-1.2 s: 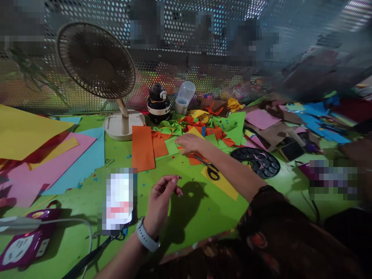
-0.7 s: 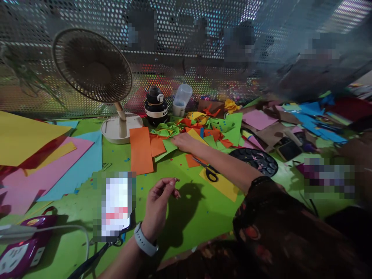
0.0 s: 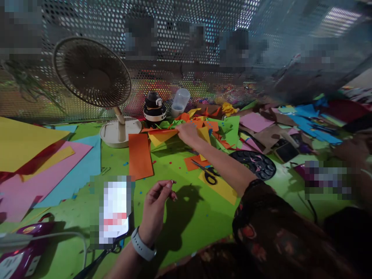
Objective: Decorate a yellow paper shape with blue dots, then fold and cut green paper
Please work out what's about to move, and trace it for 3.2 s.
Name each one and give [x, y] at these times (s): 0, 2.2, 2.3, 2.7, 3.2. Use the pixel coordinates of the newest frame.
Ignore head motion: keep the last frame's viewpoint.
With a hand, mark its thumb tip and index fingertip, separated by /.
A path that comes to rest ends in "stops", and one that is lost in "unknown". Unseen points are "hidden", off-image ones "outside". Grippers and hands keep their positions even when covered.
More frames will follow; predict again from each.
green paper sheet: [169, 131] hidden hidden [174, 145] [182, 156]
stacked orange and yellow sheets: [163, 138] hidden hidden [178, 152] [188, 169]
right hand: [181, 131]/[177, 131] [149, 117]/[169, 97] [149, 117]/[168, 96] [151, 118]/[166, 95] [151, 121]/[166, 97]

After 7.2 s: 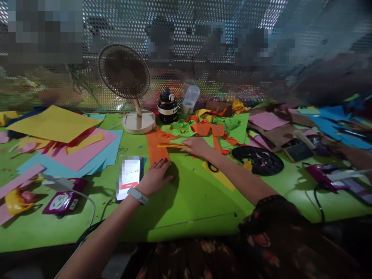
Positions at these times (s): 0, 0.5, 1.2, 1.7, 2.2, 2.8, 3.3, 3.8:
green paper sheet: [179, 141] [185, 144] [185, 144] [194, 119] [197, 142] [195, 192] [180, 180] [184, 170]
orange paper sheet: hidden hidden hidden [183, 126] [164, 154] [181, 175] [195, 192] [203, 179]
stacked orange and yellow sheets: [174, 146] [195, 143] stops
left hand: [171, 175]/[171, 161] [172, 173]/[169, 159] [172, 172]/[169, 159] [175, 171]/[176, 156] [178, 166]/[179, 153] [167, 184]/[177, 179] [156, 194]/[170, 186] [161, 204]/[174, 192]
right hand: [181, 149]/[182, 144] [186, 154]/[187, 151] [186, 152]/[187, 150] [194, 126]/[192, 126] [194, 151]/[188, 151] [223, 178]/[210, 162] [209, 183]/[207, 187] [211, 176]/[207, 174]

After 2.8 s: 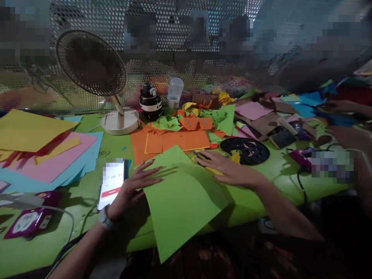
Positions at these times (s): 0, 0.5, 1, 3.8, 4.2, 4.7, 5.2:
green paper sheet: [180, 194] [166, 181] [169, 171] [159, 183] [160, 184] [163, 181] [170, 184]
orange paper sheet: [168, 175] [184, 191] [191, 177] [168, 127] [175, 126] stops
black-handled scissors: [197, 161] [197, 161] [197, 161] [197, 161] [197, 161] [204, 148] hidden
yellow paper strip: [210, 172] [210, 172] [210, 172] [210, 172] [210, 172] [189, 162] hidden
left hand: [151, 188]/[163, 180] [143, 198]/[158, 188] [148, 209]/[160, 195] [180, 182]/[178, 190] [170, 175]/[165, 182] [175, 178]/[172, 186] [196, 194]/[184, 202]
right hand: [211, 174]/[196, 158] [198, 180]/[196, 184] [198, 173]/[195, 171] [188, 107]/[186, 108] [187, 159]/[185, 144] [182, 173]/[182, 156] [193, 174]/[181, 172]

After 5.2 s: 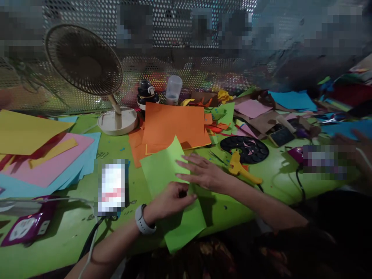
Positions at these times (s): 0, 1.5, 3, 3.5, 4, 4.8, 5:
green paper sheet: [171, 186] [172, 175] [175, 176] [175, 176] [175, 176] stops
left hand: [198, 196]/[186, 204] [179, 205]/[181, 182] [183, 211]/[184, 185] [183, 209]/[183, 184] [181, 207]/[182, 184] stops
right hand: [194, 175]/[182, 173] [197, 174]/[191, 169] [199, 177]/[193, 172] [199, 176]/[193, 172] [200, 174]/[195, 168] stops

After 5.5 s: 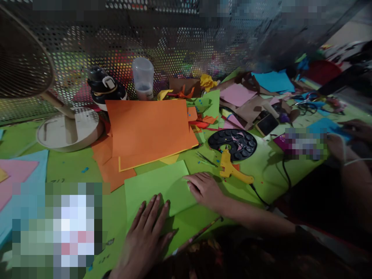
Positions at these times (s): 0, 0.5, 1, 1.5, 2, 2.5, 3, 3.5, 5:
green paper sheet: [159, 190] [158, 189] [159, 193] [161, 195] [158, 200] [152, 198] [148, 195] [149, 198] [154, 196]
left hand: [170, 227]/[170, 204] [170, 227]/[170, 203] [173, 232]/[170, 204] [177, 241]/[169, 204] [160, 249]/[156, 213] [178, 234]/[167, 198] [171, 246]/[159, 203] [174, 253]/[159, 203] [175, 251]/[158, 211]
right hand: [190, 183]/[183, 179] [191, 182]/[184, 179] [187, 193]/[179, 184] [177, 260]/[168, 207] [197, 238]/[185, 196] [186, 223]/[177, 187] [185, 212]/[177, 185] [161, 203]/[153, 185] unknown

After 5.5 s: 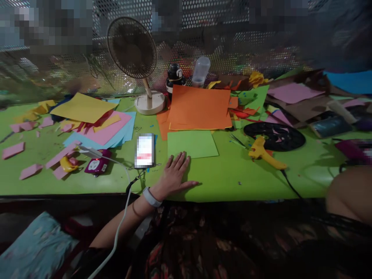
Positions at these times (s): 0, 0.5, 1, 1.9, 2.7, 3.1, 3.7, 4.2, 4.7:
orange paper sheet: [200, 108] [200, 108] [200, 108] [200, 108] [200, 83] [193, 88] [190, 129] stops
stacked orange and yellow sheets: [199, 129] [199, 129] [199, 129] [199, 129] [198, 99] [187, 98] [222, 131] stops
red craft knife: hidden hidden hidden hidden [239, 110] [239, 110] [235, 109] [247, 109] [196, 136]
left hand: [196, 185]/[191, 157] [200, 180]/[195, 153] [188, 177]/[178, 151] [195, 174]/[190, 152] [195, 174]/[190, 152] [195, 174]/[190, 152] [196, 174]/[190, 153] [196, 178]/[191, 156] [193, 187]/[190, 163]

